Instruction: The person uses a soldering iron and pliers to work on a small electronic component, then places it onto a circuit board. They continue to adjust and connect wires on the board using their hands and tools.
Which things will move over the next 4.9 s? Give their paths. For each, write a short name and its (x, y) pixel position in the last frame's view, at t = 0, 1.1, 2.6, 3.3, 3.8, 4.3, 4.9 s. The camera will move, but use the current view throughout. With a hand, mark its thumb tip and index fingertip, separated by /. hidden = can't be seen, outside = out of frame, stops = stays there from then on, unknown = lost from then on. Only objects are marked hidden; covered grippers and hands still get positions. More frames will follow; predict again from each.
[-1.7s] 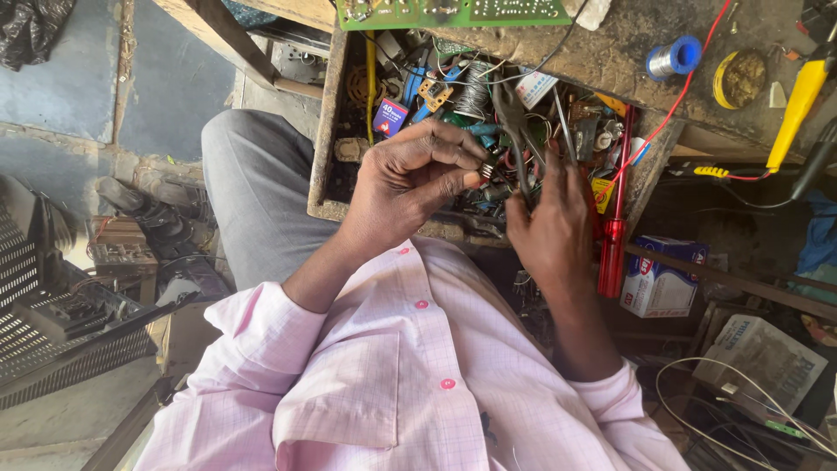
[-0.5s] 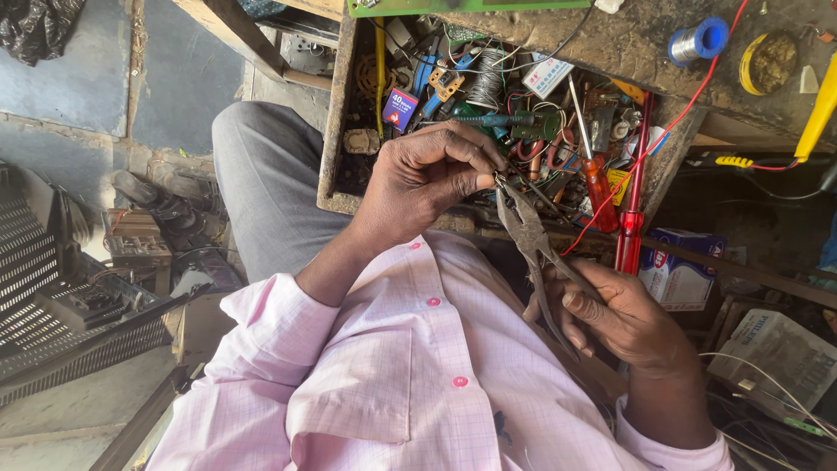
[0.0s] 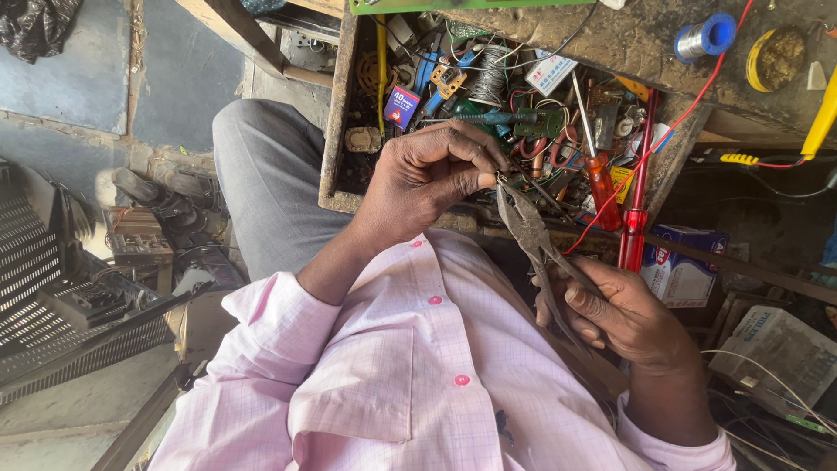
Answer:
dark metal pliers: (538, 246) (533, 245) (528, 237) (515, 123) (534, 124) stops
small black multi-pin component: (500, 178) (495, 180) (488, 176) (441, 130) (493, 164) (561, 150) hidden
large green and orange circuit board with wires: (464, 4) (464, 4) (464, 4) (464, 4) (464, 4) (464, 4) outside
left hand: (491, 182)/(489, 178) (484, 185)/(486, 178) (476, 182)/(477, 181) (428, 136)/(434, 117) (483, 180)/(491, 131) (519, 141)/(512, 63) outside
right hand: (572, 289)/(539, 278) (569, 280)/(535, 281) (574, 271)/(534, 274) (503, 159)/(535, 114) (498, 182)/(502, 135) (577, 162)/(575, 136) outside

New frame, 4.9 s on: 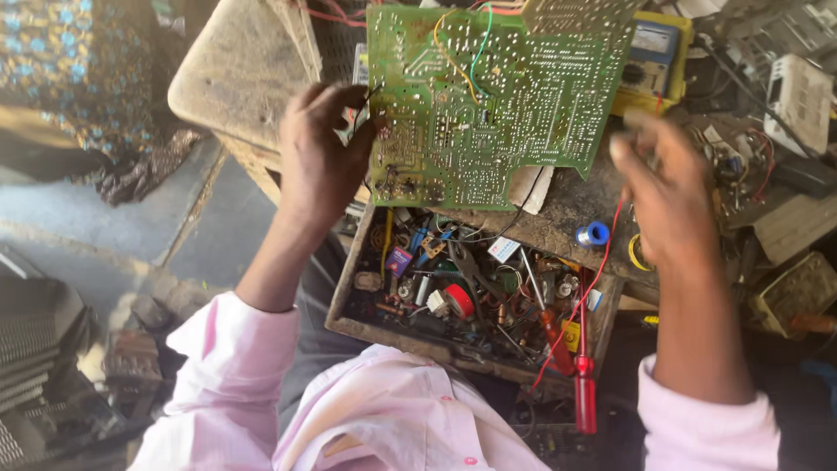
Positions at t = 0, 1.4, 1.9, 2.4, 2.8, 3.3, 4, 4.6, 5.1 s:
small black multi-pin component: hidden hidden hidden hidden hidden hidden hidden (678, 289) (483, 214)
large green and orange circuit board with wires: (487, 105) (452, 189) (466, 197) (497, 196) (489, 181) (480, 172) (452, 143) stops
left hand: (376, 121)/(364, 90) (370, 267)/(364, 244) (418, 288)/(426, 300) (464, 321)/(484, 310) (461, 327)/(467, 322) (478, 317)/(486, 306) (474, 322)/(478, 317) (489, 270)/(465, 201) (479, 275)/(469, 213)
right hand: (614, 150)/(626, 118) (585, 154)/(606, 121) (602, 125)/(605, 108) (622, 84)/(604, 91) (594, 96)/(589, 69) (574, 69)/(557, 49) (646, 148)/(639, 121) (690, 288)/(692, 284) (504, 219)/(506, 200)

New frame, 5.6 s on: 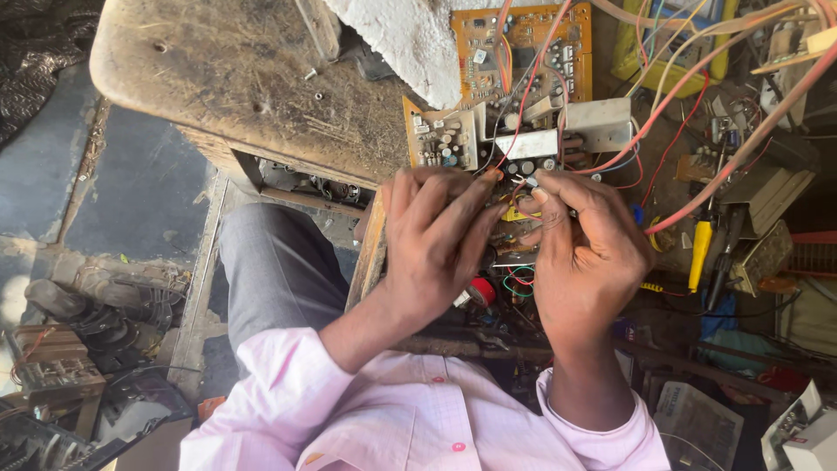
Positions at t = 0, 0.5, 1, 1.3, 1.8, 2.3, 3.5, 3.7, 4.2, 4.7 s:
small black multi-pin component: (526, 183) (525, 191) (525, 218) (526, 228) (534, 248) (552, 275) (517, 342) (448, 320) (451, 330) (443, 331)
left hand: (498, 211)/(490, 173) (507, 211)/(503, 188) (508, 227)/(513, 212) (512, 238)/(518, 222) (527, 261)/(532, 241) (544, 288)/(548, 270) (506, 360)/(517, 335) (447, 339)/(444, 319) (451, 348)/(449, 320) (436, 345)/(448, 324)
right hand: (549, 188)/(548, 172) (542, 205)/(544, 188) (532, 228)/(535, 206) (530, 238)/(535, 220) (528, 263)/(535, 250) (554, 278)/(570, 271) (526, 342)/(533, 328) (541, 458)/(551, 442) (697, 462)/(729, 461) (504, 322)/(526, 293)

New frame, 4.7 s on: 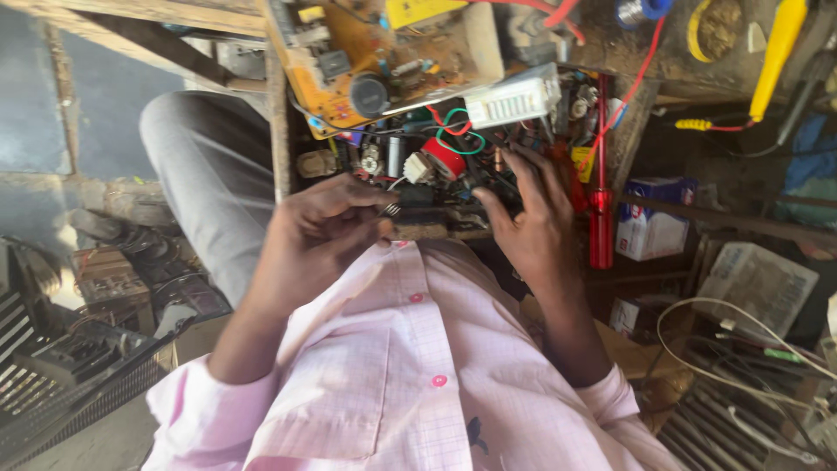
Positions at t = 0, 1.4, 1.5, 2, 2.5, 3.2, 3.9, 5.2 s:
dark metal pliers: (502, 147) (489, 144) (502, 170) (498, 228) (488, 231) (492, 236) (492, 237) (492, 245)
small black multi-pin component: (391, 209) hidden hidden (421, 174) (435, 174) (433, 189) (432, 190) (423, 204)
left hand: (384, 227)/(396, 201) (393, 137)/(400, 123) (390, 137)/(395, 128) (410, 175)/(424, 147) (424, 190)/(432, 157) (426, 201)/(436, 176) (425, 199)/(435, 178) (409, 212)/(432, 201)
right hand: (484, 192)/(507, 151) (485, 155)/(467, 148) (512, 190)/(493, 180) (528, 263)/(507, 234) (524, 266)/(508, 226) (534, 271)/(516, 265) (536, 268)/(510, 259) (532, 272)/(516, 281)

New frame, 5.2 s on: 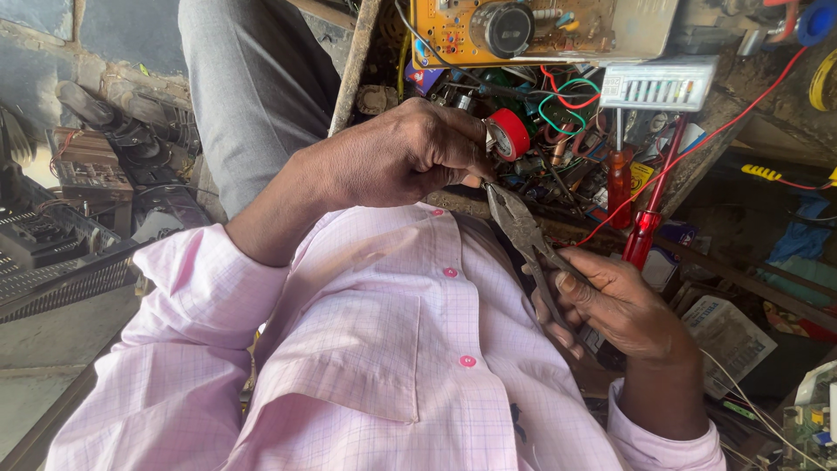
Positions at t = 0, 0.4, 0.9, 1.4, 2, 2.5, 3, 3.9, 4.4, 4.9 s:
dark metal pliers: (531, 243) (527, 244) (533, 239) (572, 207) (541, 141) hidden hidden hidden hidden hidden
small black multi-pin component: (487, 182) (483, 182) (492, 177) (492, 170) (500, 173) (515, 170) (512, 171) (511, 173) (512, 170) (538, 205)
left hand: (468, 186)/(498, 181) (464, 183)/(494, 183) (467, 180)/(503, 175) (477, 181)/(504, 163) (483, 184)/(510, 166) (500, 179)/(519, 161) (501, 180)/(517, 162) (502, 176)/(515, 165) (505, 176)/(512, 165) (516, 233)/(526, 203)
right hand: (560, 280)/(538, 285) (556, 278)/(535, 286) (570, 281)/(538, 275) (577, 246)/(568, 214) (544, 160)/(576, 132) (514, 184)/(531, 163) (509, 186)/(523, 170) (507, 183)/(523, 170) (509, 187)/(531, 165) (538, 205)/(552, 193)

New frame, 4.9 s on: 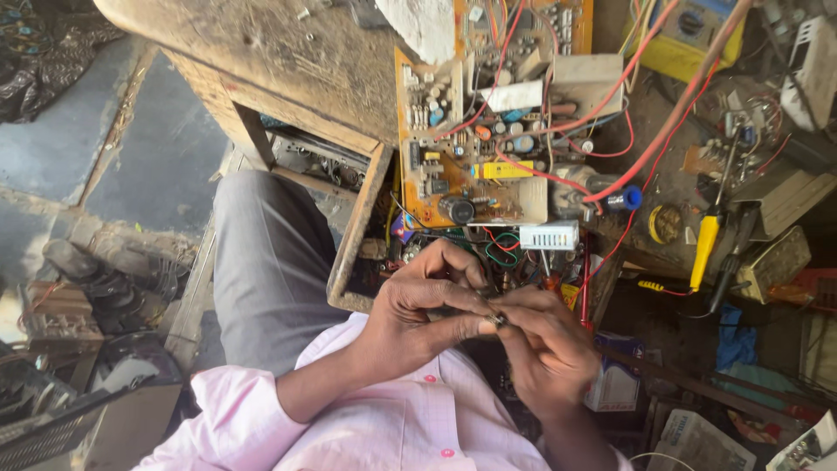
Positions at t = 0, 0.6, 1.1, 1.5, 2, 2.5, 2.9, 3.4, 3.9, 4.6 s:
small black multi-pin component: (498, 318) (602, 234) hidden hidden hidden hidden hidden (448, 169) hidden hidden
large green and orange circuit board with wires: (497, 98) (497, 98) (497, 98) (498, 104) (494, 107) (479, 94) (472, 98) stops
left hand: (487, 336)/(490, 315) (468, 229)/(450, 150) (479, 193)/(456, 99) (410, 206)/(396, 163) (348, 152)/(357, 97) (332, 133)/(319, 80) (400, 221)/(393, 152) (407, 206)/(432, 148) (411, 116)/(443, 48) (430, 112)/(452, 67)
right hand: (499, 319)/(506, 310) (601, 228)/(618, 226) (795, 216)/(792, 200) (660, 76)/(666, 60) (656, 116)/(664, 111) (643, 106)/(646, 111) (547, 254)/(566, 239) (475, 213)/(474, 200) (612, 268)/(625, 251) (583, 255)/(600, 245)

